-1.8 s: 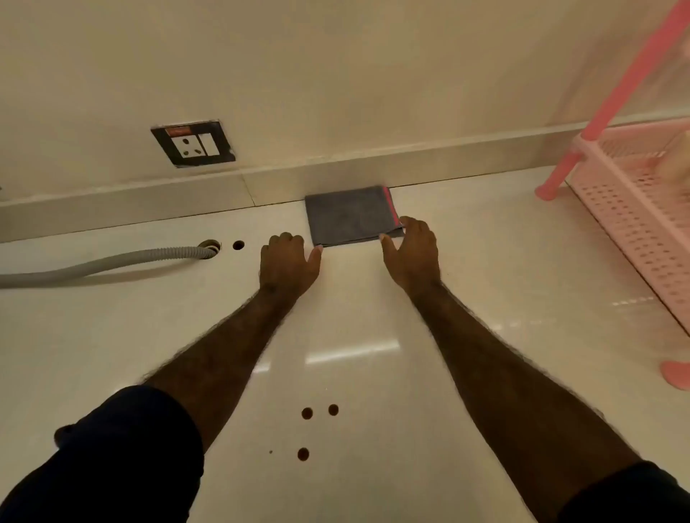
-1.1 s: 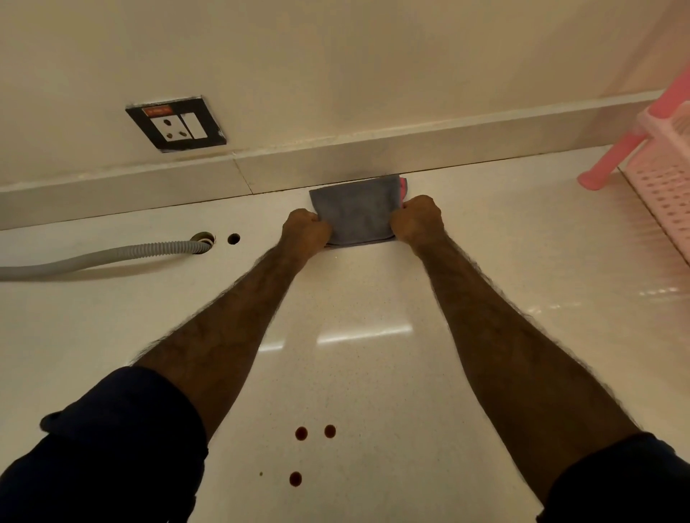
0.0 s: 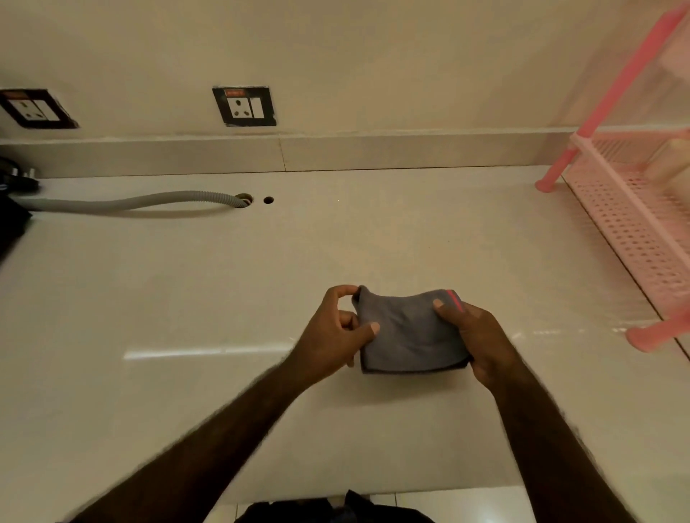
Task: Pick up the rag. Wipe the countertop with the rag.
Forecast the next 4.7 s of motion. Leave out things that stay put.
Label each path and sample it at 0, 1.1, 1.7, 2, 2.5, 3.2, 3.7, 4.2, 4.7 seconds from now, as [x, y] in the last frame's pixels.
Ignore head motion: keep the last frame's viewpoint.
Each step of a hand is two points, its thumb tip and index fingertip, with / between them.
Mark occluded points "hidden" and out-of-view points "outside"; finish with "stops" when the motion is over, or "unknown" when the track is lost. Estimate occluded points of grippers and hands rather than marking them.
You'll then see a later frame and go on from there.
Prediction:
gray rag with pink trim: [412, 333] [390, 363] [377, 346] [371, 365] [373, 359] [325, 357] [319, 339] [312, 333] [306, 315]
left hand: [376, 326]/[358, 292] [232, 345]/[205, 318] [234, 346]/[201, 319] [236, 347]/[200, 319] [236, 346]/[200, 318] [236, 346]/[200, 318] [235, 346]/[199, 319] [228, 348]/[196, 319] [187, 374]/[168, 345]
right hand: [435, 304]/[431, 306] [366, 348]/[403, 317] [339, 353]/[363, 304] [343, 384]/[353, 326] [340, 370]/[352, 313] [288, 374]/[312, 314] [284, 361]/[308, 304] [273, 347]/[300, 293] [264, 333]/[291, 282]

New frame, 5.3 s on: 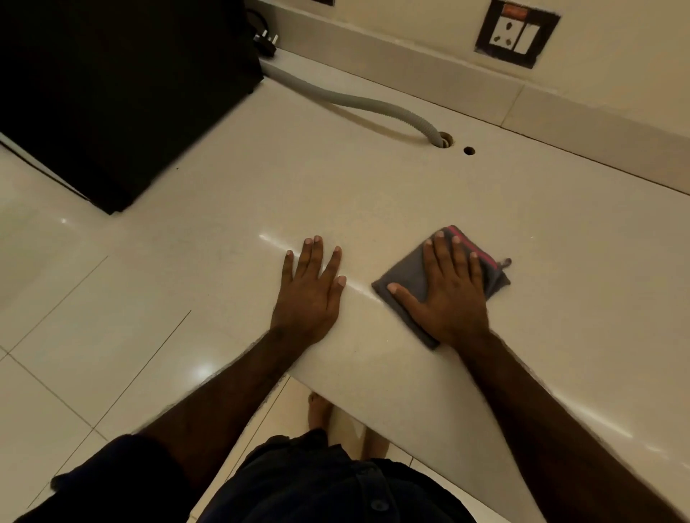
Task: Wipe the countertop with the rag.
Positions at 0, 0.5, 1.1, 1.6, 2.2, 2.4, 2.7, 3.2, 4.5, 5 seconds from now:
gray rag with pink trim: [442, 285] [443, 340] [489, 324] [462, 283] [457, 279] [429, 325] [456, 299] [428, 277] [388, 260] [408, 292]
left hand: [340, 277]/[333, 244] [336, 276]/[327, 243] [337, 275]/[328, 243] [341, 279]/[328, 245] [346, 281]/[329, 244] [346, 281]/[329, 244] [346, 282]/[328, 245] [312, 276]/[295, 243] [327, 284]/[294, 243] [322, 281]/[292, 242]
right hand: [390, 292]/[426, 243] [397, 352]/[424, 290] [442, 319]/[485, 277] [422, 281]/[465, 244] [409, 278]/[452, 242] [393, 335]/[425, 281] [417, 306]/[447, 256] [393, 266]/[434, 241] [354, 274]/[375, 230] [375, 301]/[389, 252]

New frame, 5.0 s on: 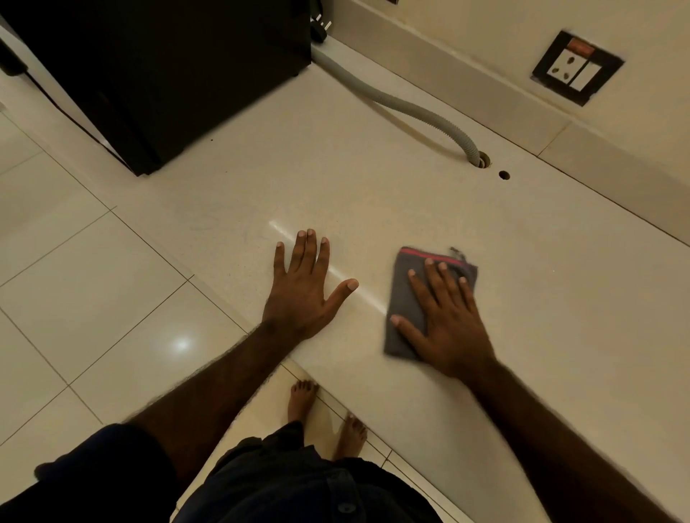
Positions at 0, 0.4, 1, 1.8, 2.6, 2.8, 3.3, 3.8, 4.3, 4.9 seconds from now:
gray rag with pink trim: [431, 306] [394, 284] [434, 309] [405, 275] [374, 297] [390, 269] [508, 369] [575, 440] [568, 377] [579, 384]
left hand: [351, 282]/[322, 237] [343, 269]/[324, 235] [441, 324]/[439, 282] [383, 281]/[378, 244] [370, 299]/[343, 257] [386, 273]/[365, 235] [499, 369]/[498, 319] [510, 337]/[514, 296] [471, 292]/[470, 251] [471, 292]/[469, 251]
right hand: [398, 310]/[417, 263] [376, 275]/[398, 244] [450, 311]/[456, 278] [401, 277]/[411, 243] [382, 302]/[391, 266] [398, 278]/[413, 247] [515, 383]/[541, 359] [576, 424]/[621, 430] [536, 341]/[596, 347] [544, 348]/[602, 351]

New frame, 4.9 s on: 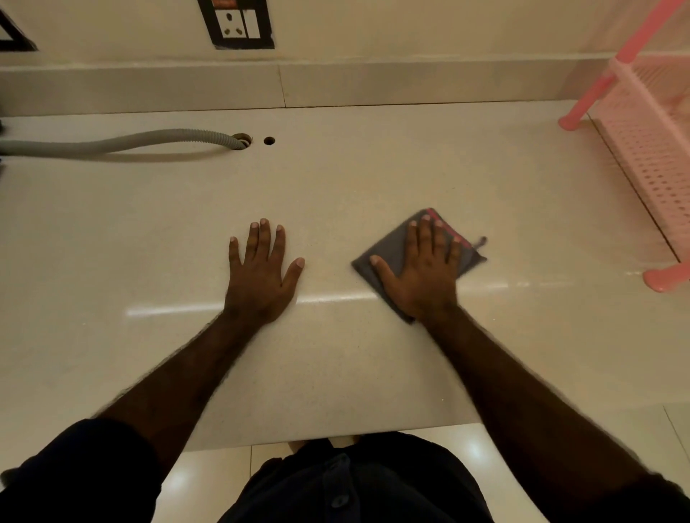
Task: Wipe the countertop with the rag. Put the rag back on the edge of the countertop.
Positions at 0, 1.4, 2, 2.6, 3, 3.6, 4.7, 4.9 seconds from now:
gray rag with pink trim: [418, 263] [345, 263] [326, 254] [290, 321] [323, 310] [329, 302] [378, 142] [377, 131]
left hand: [298, 259]/[276, 226] [251, 278]/[229, 247] [204, 284]/[178, 258] [204, 294]/[185, 265] [284, 319]/[259, 302] [279, 290]/[264, 292] [333, 123]/[322, 117] [336, 111]/[325, 105]
right hand: [376, 258]/[418, 226] [304, 271]/[334, 224] [283, 263]/[312, 218] [247, 346]/[266, 280] [316, 276]/[341, 241] [343, 275]/[349, 259] [413, 126]/[416, 118] [409, 114]/[414, 107]

